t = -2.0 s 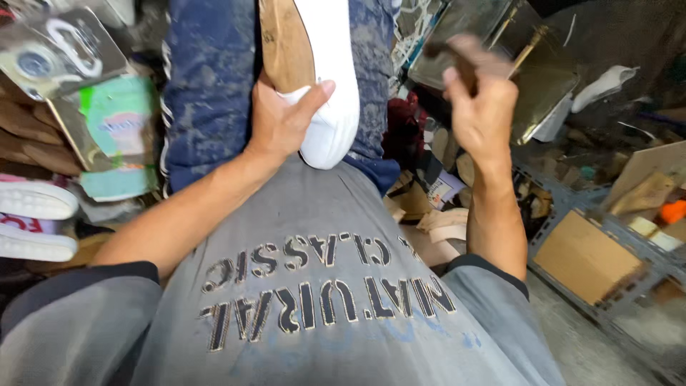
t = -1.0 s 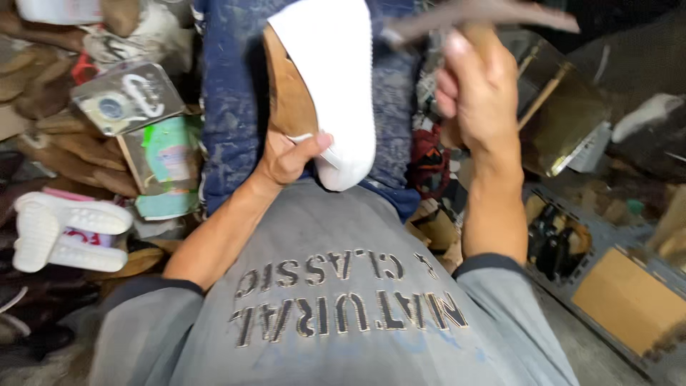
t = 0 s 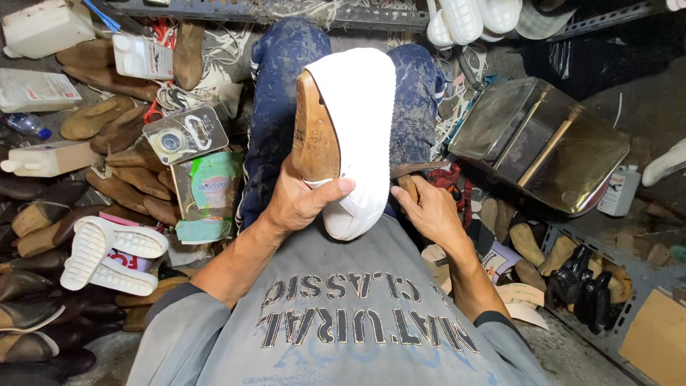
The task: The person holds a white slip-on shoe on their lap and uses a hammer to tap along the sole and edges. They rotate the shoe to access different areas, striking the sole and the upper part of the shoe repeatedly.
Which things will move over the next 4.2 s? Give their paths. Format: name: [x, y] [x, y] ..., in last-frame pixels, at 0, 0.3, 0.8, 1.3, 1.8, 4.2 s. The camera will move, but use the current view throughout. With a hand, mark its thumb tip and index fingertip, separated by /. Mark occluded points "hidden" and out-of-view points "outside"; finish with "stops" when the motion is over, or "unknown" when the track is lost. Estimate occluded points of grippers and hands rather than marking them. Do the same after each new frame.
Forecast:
cobbler's hammer with wooden handle: [408, 179] [427, 181] [402, 201] stops
left hand: [351, 188]/[340, 152] [353, 183]/[340, 144] [357, 198]/[331, 140] [368, 165]/[347, 126] [362, 165]/[350, 128] outside
right hand: [397, 193]/[413, 205] [411, 195]/[417, 211] [426, 192]/[443, 195] [383, 134]/[395, 92] [405, 162]/[414, 176] outside

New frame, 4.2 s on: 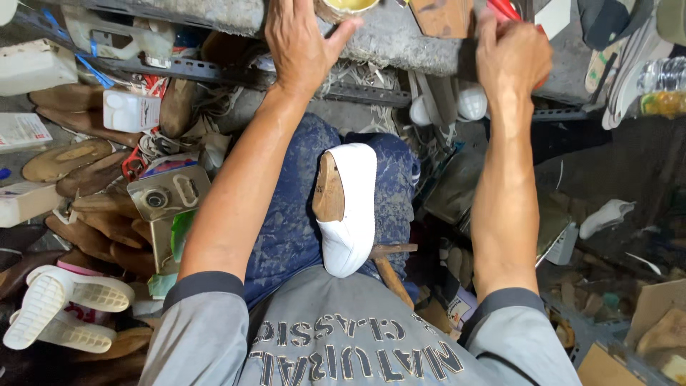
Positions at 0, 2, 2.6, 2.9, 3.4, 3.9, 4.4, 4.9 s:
white slip-on shoe on a wooden last: [346, 207] [346, 207] [368, 202] stops
right hand: [490, 6]/[487, 48] [474, 108]/[451, 99] [407, 195]/[405, 194] [391, 187]/[392, 183] [388, 199]/[389, 198] [396, 182]/[396, 184] [412, 190]/[409, 189] [388, 181]/[390, 181]

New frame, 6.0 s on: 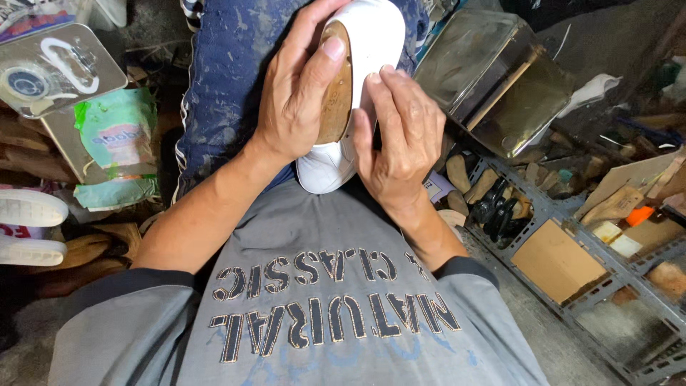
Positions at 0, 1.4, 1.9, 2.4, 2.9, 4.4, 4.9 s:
white slip-on shoe on a wooden last: [345, 94] [364, 107] [363, 106] [360, 112] [369, 122] [372, 117] [365, 115]
left hand: [334, 48]/[349, 7] [342, 60]/[354, 17] [344, 66]/[356, 23] [344, 65]/[356, 15] [344, 73]/[358, 21] [349, 76]/[361, 24] [344, 70]/[355, 17]
right hand: [363, 112]/[374, 83] [345, 133]/[371, 63] [341, 136]/[370, 70] [345, 153]/[376, 84] [366, 151]/[394, 98] [349, 156]/[376, 88] [349, 153]/[374, 89]

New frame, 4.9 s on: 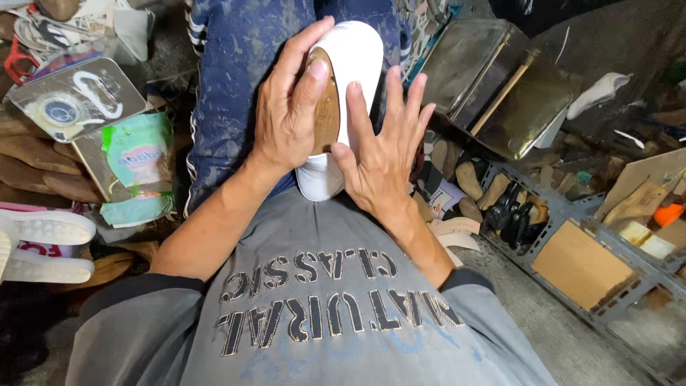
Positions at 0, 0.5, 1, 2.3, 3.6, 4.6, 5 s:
white slip-on shoe on a wooden last: [339, 107] [340, 108] [338, 109] [335, 95] [329, 107] [323, 96] [317, 96]
cobbler's hammer with wooden handle: hidden hidden hidden hidden hidden [380, 161] [436, 153]
left hand: [317, 69]/[329, 26] [324, 67]/[336, 34] [320, 75]/[333, 36] [322, 65]/[335, 32] [318, 74]/[327, 25] [329, 118]/[304, 66] [326, 130]/[316, 93]
right hand: [335, 149]/[354, 89] [336, 132]/[357, 70] [333, 140]/[357, 80] [329, 103]/[349, 42] [320, 130]/[353, 62] [371, 185]/[388, 188] [434, 163]/[434, 149]

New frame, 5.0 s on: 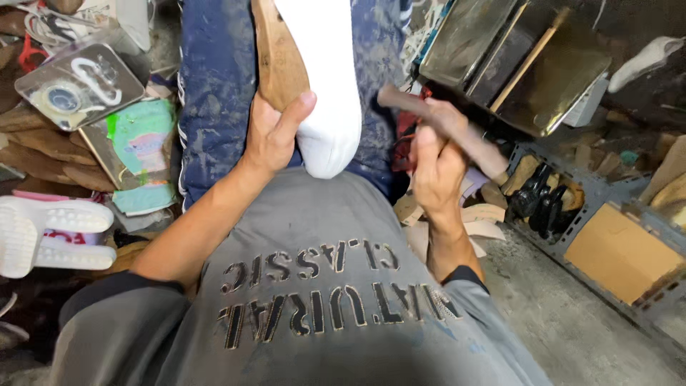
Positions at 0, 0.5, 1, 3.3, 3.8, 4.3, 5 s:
white slip-on shoe on a wooden last: [314, 73] [314, 86] [320, 85] [329, 92] [329, 92] [329, 92] [323, 92]
cobbler's hammer with wooden handle: [439, 127] outside [505, 30] [407, 105] [407, 110] [456, 104] [453, 0]
left hand: [316, 105]/[307, 65] [309, 118]/[301, 72] [307, 114]/[302, 70] unknown
right hand: [437, 137]/[437, 122] outside/[438, 56] [463, 52]/[430, 65] [415, 105]/[399, 109] [414, 108]/[398, 110] [449, 105]/[424, 120] [429, 15]/[430, 70]

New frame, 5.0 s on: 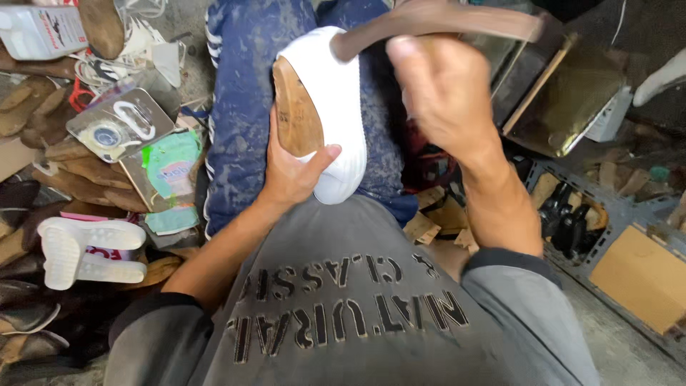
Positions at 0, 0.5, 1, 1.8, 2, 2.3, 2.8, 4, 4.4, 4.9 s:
cobbler's hammer with wooden handle: [434, 30] [410, 118] [411, 101] [411, 74] [421, 56] [388, 106] [426, 89] [418, 102] [391, 117] [470, 103]
left hand: [337, 150]/[296, 101] [339, 142]/[296, 91] [340, 141]/[291, 85] [344, 144]/[295, 81] [342, 144]/[294, 80] [341, 142]/[294, 80] [334, 141]/[302, 90] [339, 141]/[296, 85] [337, 139]/[299, 80] [335, 142]/[301, 90]
right hand: [411, 45]/[418, 92] [391, 119]/[398, 98] [382, 100]/[375, 90] [377, 85]/[369, 74] [373, 59]/[382, 40] [370, 104]/[365, 90] [402, 99]/[396, 109] [385, 88]/[390, 67] [373, 112]/[368, 95] [435, 113]/[426, 134]

